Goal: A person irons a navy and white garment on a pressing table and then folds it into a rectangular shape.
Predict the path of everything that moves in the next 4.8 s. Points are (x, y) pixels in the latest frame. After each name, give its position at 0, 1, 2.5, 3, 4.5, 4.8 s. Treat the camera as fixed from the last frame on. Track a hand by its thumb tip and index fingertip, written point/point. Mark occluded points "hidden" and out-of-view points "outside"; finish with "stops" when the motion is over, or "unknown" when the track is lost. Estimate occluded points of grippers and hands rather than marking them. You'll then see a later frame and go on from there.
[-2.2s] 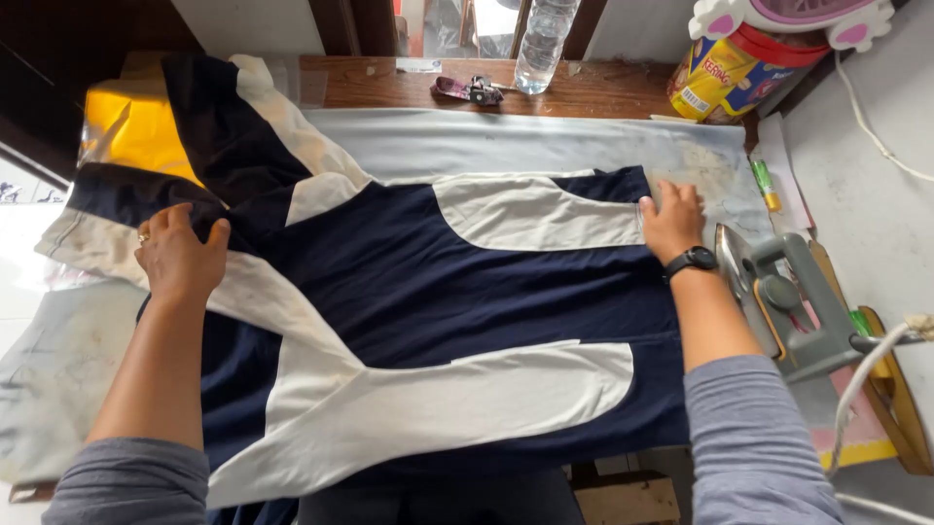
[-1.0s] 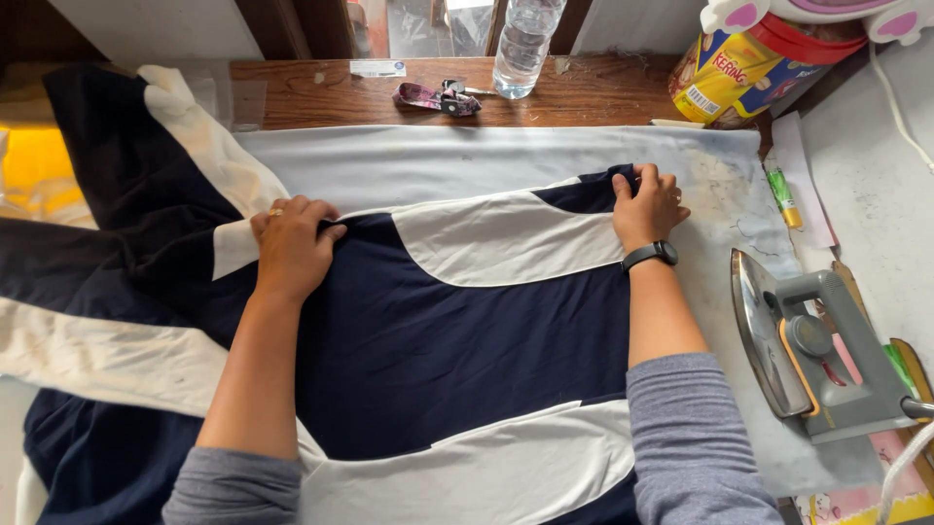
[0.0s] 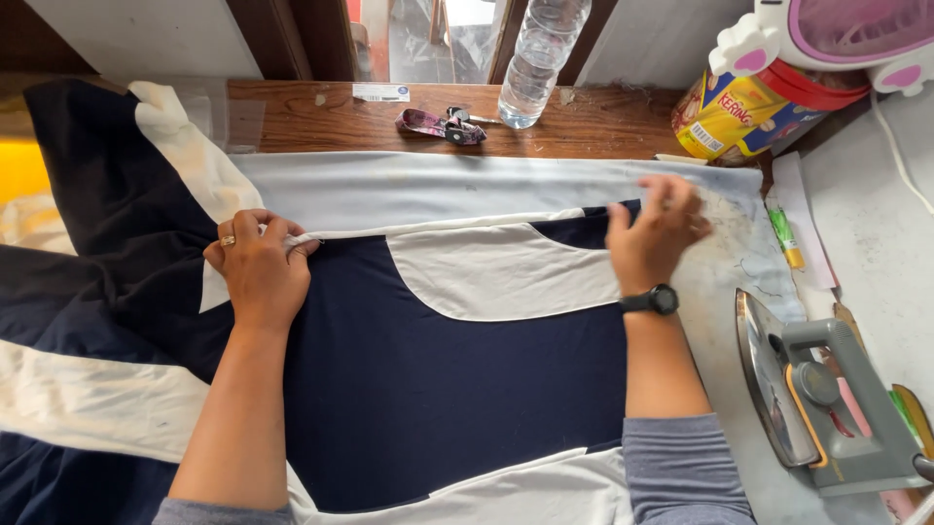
left hand: (319, 240)/(295, 239) (318, 235)/(314, 234) (315, 240)/(314, 237) (315, 240)/(314, 238) (321, 241)/(312, 239) (312, 233)/(300, 233)
right hand: (613, 210)/(642, 187) (511, 219)/(514, 222) (337, 222)/(342, 222) (521, 133)/(529, 131) (631, 203)/(638, 191) (632, 199)/(646, 205)

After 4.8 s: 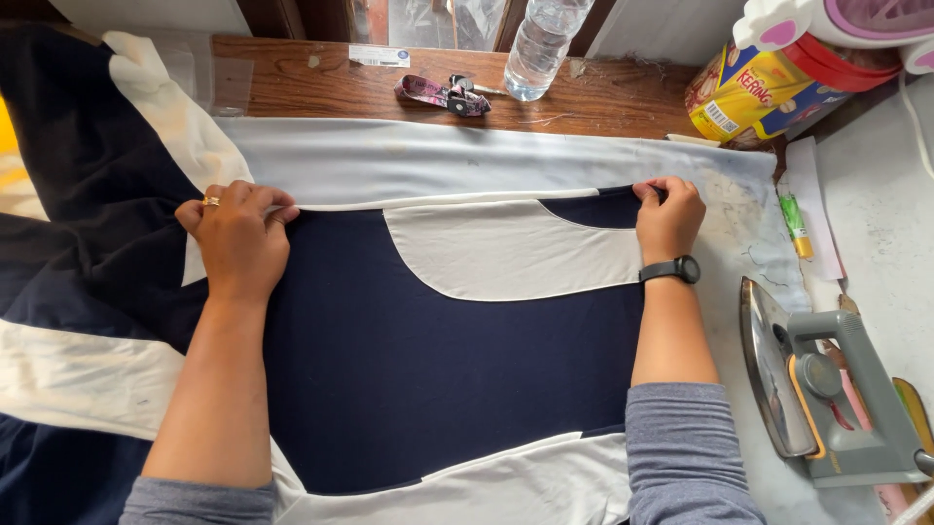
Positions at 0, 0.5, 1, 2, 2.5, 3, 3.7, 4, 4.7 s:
navy and white long-sleeved shirt: (365, 350) (350, 330) (362, 311) (347, 338) stops
grey electric iron: (825, 386) (825, 386) (825, 386) (807, 387) (468, 407) (419, 370) (380, 372) (591, 296) (641, 227)
left hand: (297, 206)/(284, 206) (296, 201)/(285, 203) (293, 202)/(287, 182) (354, 346)/(327, 295) (210, 356)/(185, 320) (186, 345)/(177, 313) (177, 350)/(161, 324) (326, 315)/(288, 268) (409, 311)/(373, 260)
right hand: (635, 182)/(649, 188) (614, 190)/(616, 185) (563, 264)/(603, 220) (800, 330)/(832, 346) (436, 419)/(482, 375) (392, 402)/(433, 341) (322, 388)/(387, 336) (543, 268)/(609, 261) (601, 188)/(660, 193)

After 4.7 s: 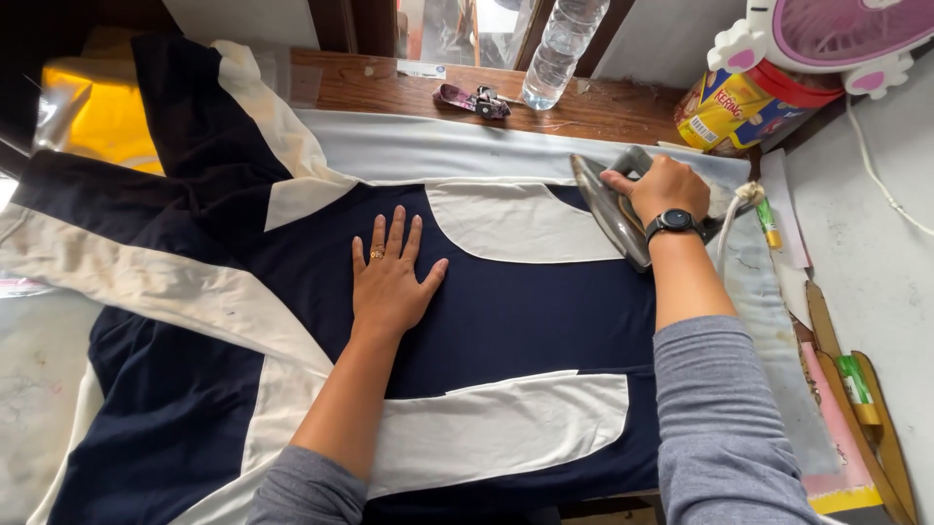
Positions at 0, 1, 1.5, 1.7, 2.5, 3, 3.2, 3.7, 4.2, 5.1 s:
navy and white long-sleeved shirt: (394, 314) (394, 314) (397, 300) (398, 282) (386, 303) (406, 288) (402, 290) (400, 277) (403, 285) (391, 295)
grey electric iron: (636, 209) (759, 324) stops
left hand: (446, 261)/(417, 222) (252, 502)/(239, 457) (130, 396)/(117, 371) (76, 336)/(82, 320) (136, 279)/(164, 247) (373, 439)/(367, 370) (219, 509)/(224, 406) outside/(236, 484) outside/(208, 514) outside/(195, 518)
right hand: (604, 174)/(652, 181) (556, 422)/(563, 367) (591, 405)/(618, 353) (590, 405)/(620, 353) (585, 398)/(616, 352) (470, 419)/(494, 394) (494, 392)/(500, 383) (593, 388)/(625, 371) (647, 372)/(676, 334) (648, 377)/(642, 338)

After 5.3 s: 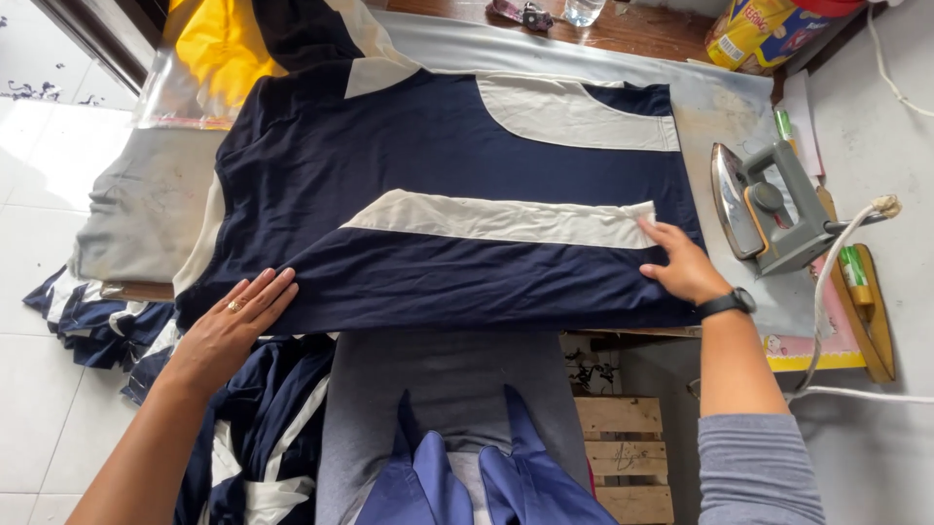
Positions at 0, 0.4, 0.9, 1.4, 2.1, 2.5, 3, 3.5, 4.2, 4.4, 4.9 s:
left hand: (226, 327)/(294, 287) (218, 330)/(273, 293) (192, 333)/(212, 319) (174, 346)/(196, 327) (419, 200)/(419, 189) (419, 200)/(411, 200) (496, 238)/(504, 208) (511, 253)/(507, 213) (512, 260)/(506, 214) (512, 259)/(506, 212) (509, 271)/(500, 211)
right hand: (643, 269)/(639, 220) (590, 223)/(583, 188) (378, 192)/(378, 182) (442, 273)/(444, 231) (640, 217)/(650, 220) (651, 221)/(650, 199) (649, 260)/(658, 217) (652, 302)/(659, 219) (641, 215)/(646, 208) (640, 221)/(643, 202) (684, 206)/(738, 162)

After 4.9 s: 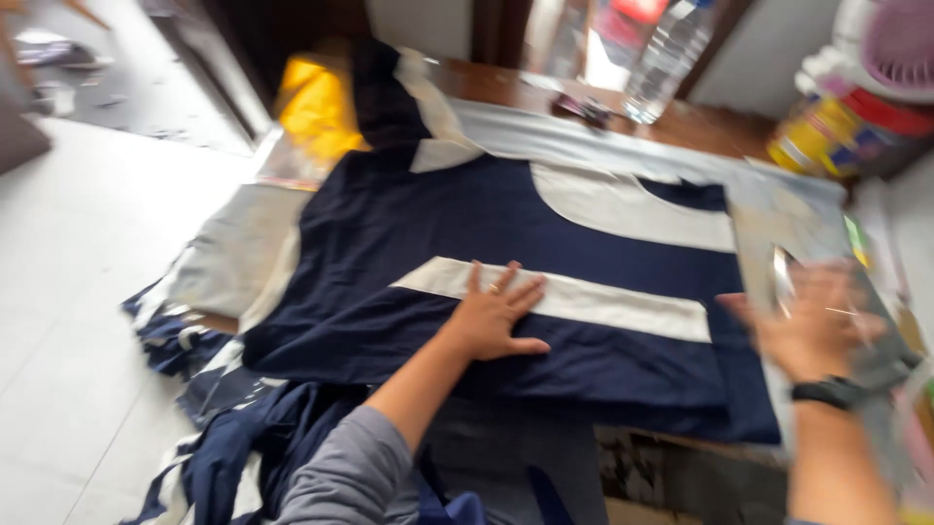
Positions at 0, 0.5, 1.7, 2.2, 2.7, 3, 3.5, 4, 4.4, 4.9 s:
navy and white long-sleeved shirt: (489, 270) (489, 270) (489, 270) (489, 270) (489, 270) (481, 246) (485, 252) (490, 256) (483, 252) (483, 251)
grey electric iron: (846, 321) hidden (561, 352) (515, 297) (449, 315) (426, 311) (401, 310) (428, 335) (658, 364) (598, 304)
left hand: (546, 349)/(545, 288) (542, 345)/(542, 287) (391, 300)/(396, 271) (363, 298)/(372, 269) (318, 312)/(312, 283) (277, 362)/(244, 368) (263, 345)/(259, 359) (254, 337)/(254, 360) (239, 338)/(242, 364) (397, 301)/(403, 271)

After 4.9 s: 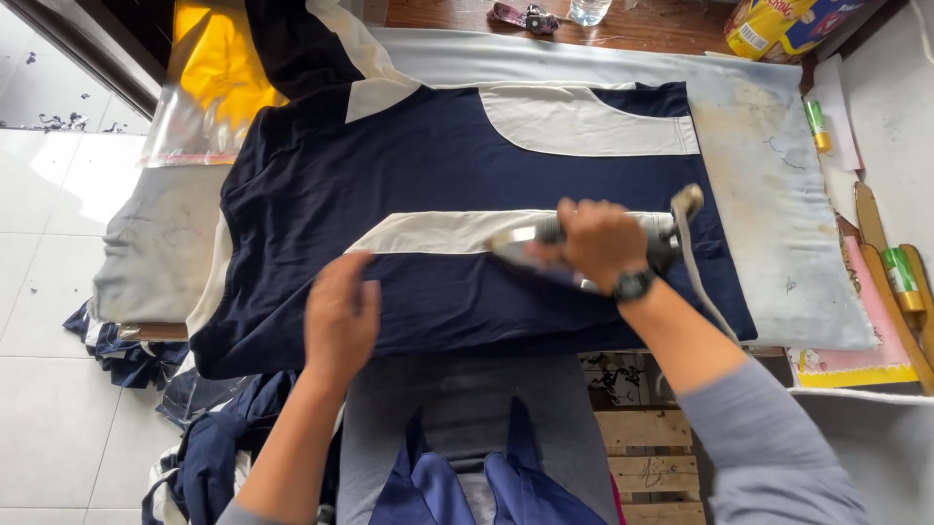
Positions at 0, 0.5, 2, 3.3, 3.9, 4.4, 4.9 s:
navy and white long-sleeved shirt: (452, 211) (452, 211) (452, 211) (452, 211) (459, 219) (455, 214) (435, 200)
grey electric iron: (576, 251) (630, 219) (504, 224) (661, 128) (793, 174) stops
left hand: (365, 285)/(364, 253) (396, 260)/(391, 227) (377, 259)/(384, 226) (389, 204)/(378, 174) (289, 120)/(262, 113) (291, 76)/(231, 99) (214, 103)/(197, 91)
right hand: (528, 257)/(574, 228) (583, 222)/(632, 199) (456, 232)/(493, 199) (635, 104)/(687, 99) (696, 126)/(719, 95) (628, 117)/(622, 109) (701, 149)/(684, 143)

